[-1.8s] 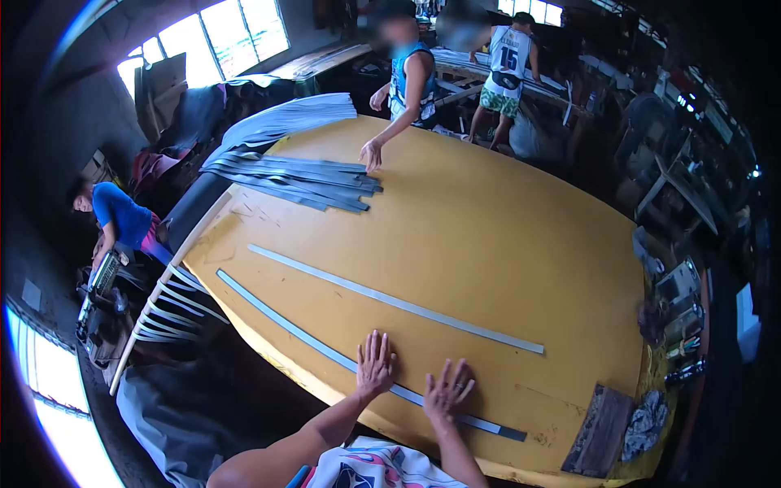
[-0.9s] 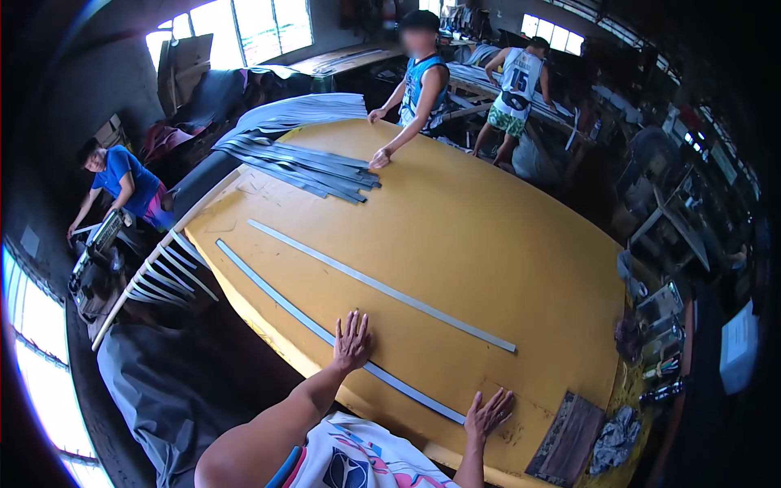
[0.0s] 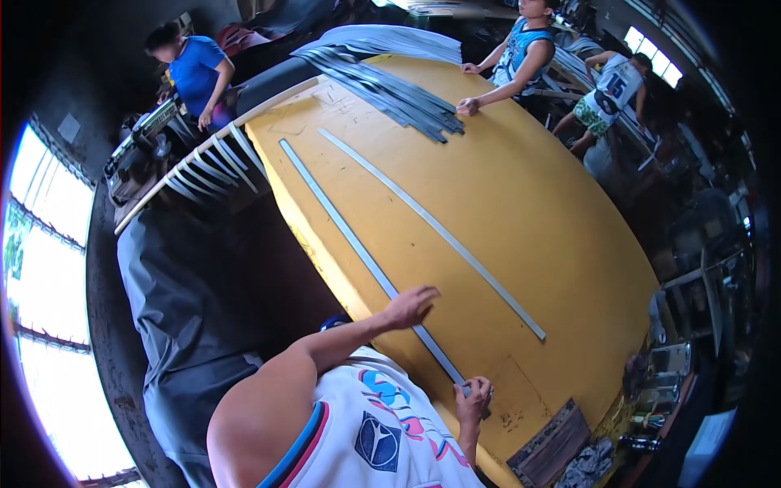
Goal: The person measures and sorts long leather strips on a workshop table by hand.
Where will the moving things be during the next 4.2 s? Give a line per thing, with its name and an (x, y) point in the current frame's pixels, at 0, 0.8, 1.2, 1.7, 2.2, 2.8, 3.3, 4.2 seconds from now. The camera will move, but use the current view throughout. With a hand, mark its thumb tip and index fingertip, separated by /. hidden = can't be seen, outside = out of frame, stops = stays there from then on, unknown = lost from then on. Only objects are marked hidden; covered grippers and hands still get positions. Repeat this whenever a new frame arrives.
light blue-grey strip with dark tip: (372, 266) (401, 287) (406, 291) (385, 275) (373, 270) (370, 266) (378, 264) (393, 281)
left hand: (431, 309)/(439, 296) (457, 376)/(461, 370) (475, 401)/(467, 390) (472, 396)/(462, 387) (467, 383)/(461, 379) (470, 384)/(458, 380) (465, 375)/(457, 377) (459, 374)/(449, 375)
right hand: (455, 388)/(470, 380) (474, 394)/(485, 369) (476, 406)/(487, 373) (479, 406)/(489, 370) (479, 397)/(489, 364) (475, 396)/(485, 362) (470, 383)/(482, 353) (466, 387)/(477, 360)

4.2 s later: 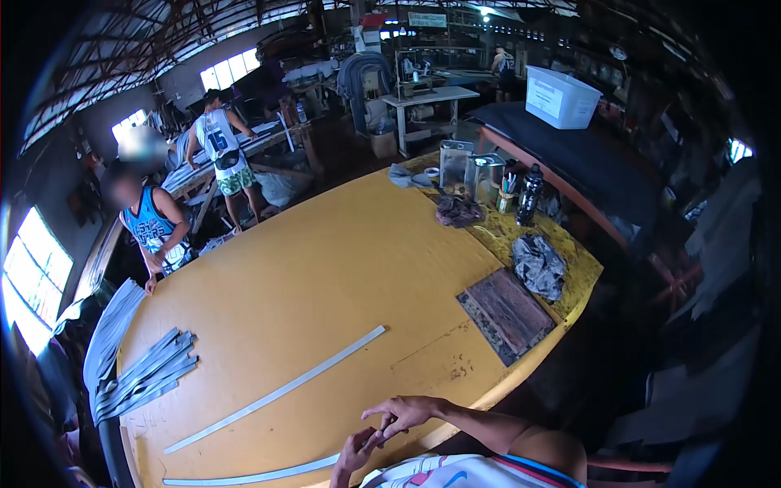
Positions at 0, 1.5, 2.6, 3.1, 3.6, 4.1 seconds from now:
light blue-grey strip with dark tip: (275, 475) (294, 454) (281, 465) (283, 476) (289, 449) (245, 464)
left hand: (378, 434)/(382, 439) (360, 447)/(347, 430) (176, 473)/(169, 481) (173, 470)/(164, 481) (179, 475)/(171, 482) (264, 476)/(258, 479)
right hand: (384, 438)/(365, 419) (403, 409)/(398, 391) (397, 419)/(411, 405) (378, 418)/(394, 404) (341, 418)/(352, 402) (294, 469)/(287, 461)

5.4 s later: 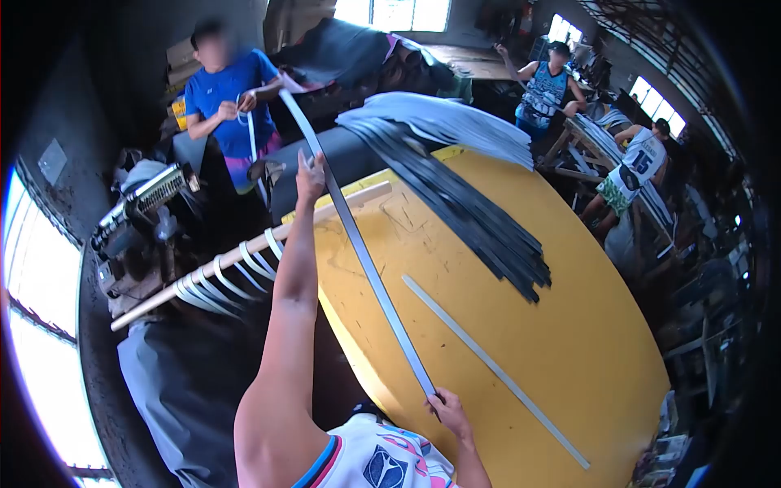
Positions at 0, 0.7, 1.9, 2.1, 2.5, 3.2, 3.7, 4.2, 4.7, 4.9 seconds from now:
light blue-grey strip with dark tip: (360, 250) (344, 253) (344, 253) (344, 253) (344, 253) (344, 253) (346, 252) (396, 319) (428, 380) (433, 390)
left hand: (320, 158)/(299, 155) (363, 268)/(346, 254) unknown
right hand: (430, 399)/(425, 398) (425, 366)/(431, 358) (478, 455)/(486, 443) (515, 469)/(520, 462) (543, 481)/(548, 475) (542, 481)/(547, 475) (542, 481)/(547, 475) (532, 459)/(537, 454) (501, 470)/(518, 459) (522, 484)/(539, 477)

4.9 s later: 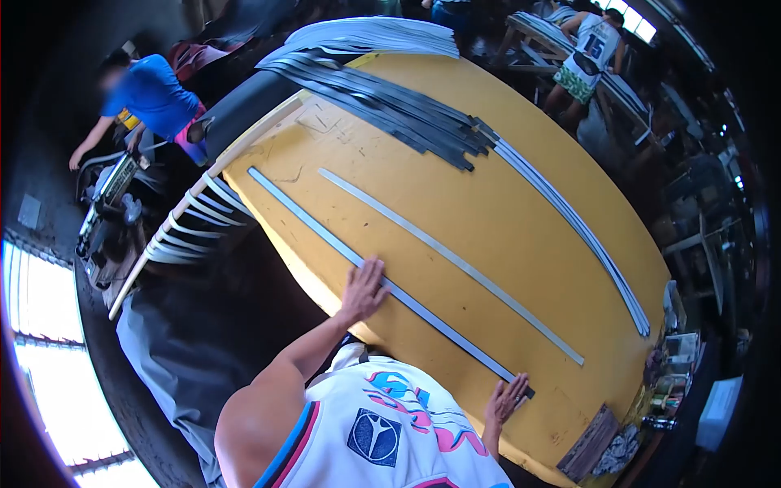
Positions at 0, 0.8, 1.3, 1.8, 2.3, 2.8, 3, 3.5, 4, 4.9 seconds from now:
light blue-grey strip with dark tip: (384, 283) (396, 284) (422, 311) (440, 326) (425, 320) (467, 291) (505, 279) (490, 270) (478, 240) (478, 240)
left hand: (386, 287)/(377, 261) (275, 172)/(252, 168) (383, 290)/(393, 265) (390, 310)/(402, 289) (404, 305)/(405, 292) (366, 185)/(350, 186) (401, 168)/(389, 164) (433, 211)/(431, 190) (411, 256)/(407, 232) (140, 78)/(134, 77)
right hand: (500, 382)/(519, 373) (512, 369)/(530, 380) (380, 308)/(398, 290) (505, 389)/(521, 381) (480, 366)/(489, 361) (570, 361)/(567, 360) (587, 337)/(589, 334) (544, 308)/(561, 304) (529, 360)/(544, 353) (221, 42)/(233, 30)

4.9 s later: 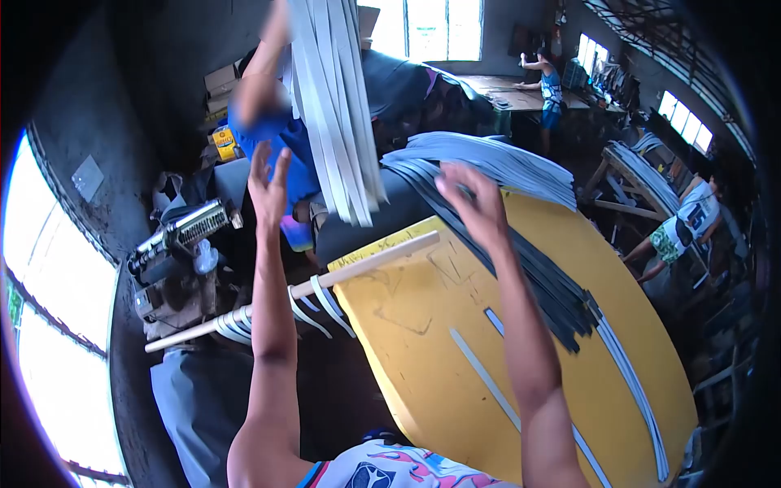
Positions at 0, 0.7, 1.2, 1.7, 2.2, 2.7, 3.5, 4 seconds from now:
bundle of long light grey strips: (332, 104) (384, 248) (384, 266) (393, 286) (402, 309) (426, 347) (488, 432) (531, 474)
left hand: (286, 154)/(271, 141) (352, 236)/(383, 227) (356, 240)/(378, 233) (365, 254)/(387, 249) (388, 308)/(408, 305) (410, 354)/(427, 352) (483, 444)/(500, 439) outside
right hand: (440, 187)/(447, 168) (396, 245)/(389, 242) (418, 308)/(408, 294) (417, 335)/(409, 318) (428, 351)/(417, 341) (453, 414)/(436, 398) (518, 482)/(506, 473) outside

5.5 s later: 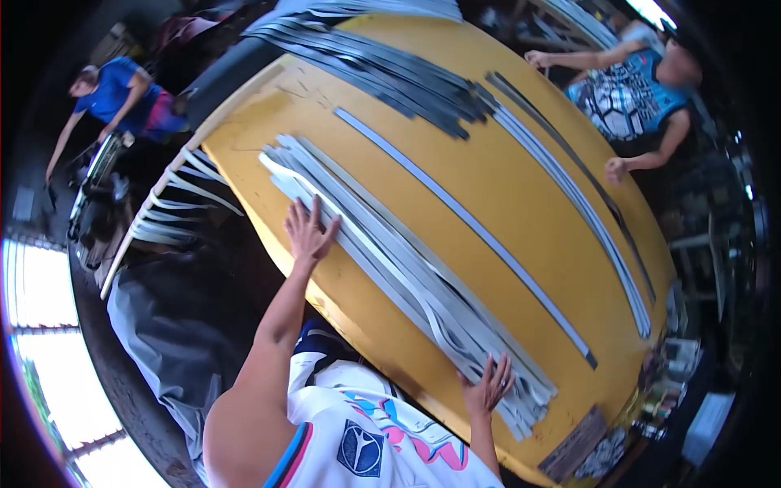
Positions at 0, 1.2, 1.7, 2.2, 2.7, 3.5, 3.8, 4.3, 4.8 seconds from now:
bundle of long light grey strips: (403, 268) (151, 173) stops
bunch of curled pale grey strips: (177, 201) (177, 201) (178, 198) (174, 205) (169, 209) (168, 215) (169, 217) (165, 221) (162, 224)
left hand: (341, 222)/(314, 197) (155, 221)/(156, 222) (169, 177)/(174, 179) (156, 195)/(152, 196) (154, 194)/(149, 193) (141, 214)/(137, 217) (141, 218)/(138, 222) (135, 227)/(132, 233) (132, 232)/(131, 237)
right hand: (461, 373)/(493, 355) (181, 175)/(190, 165) (179, 161)/(178, 146) (168, 178)/(171, 160) (150, 190)/(158, 173) (146, 202)/(150, 187) (144, 205)/(148, 190) (138, 214)/(142, 197) (134, 223)/(135, 204)

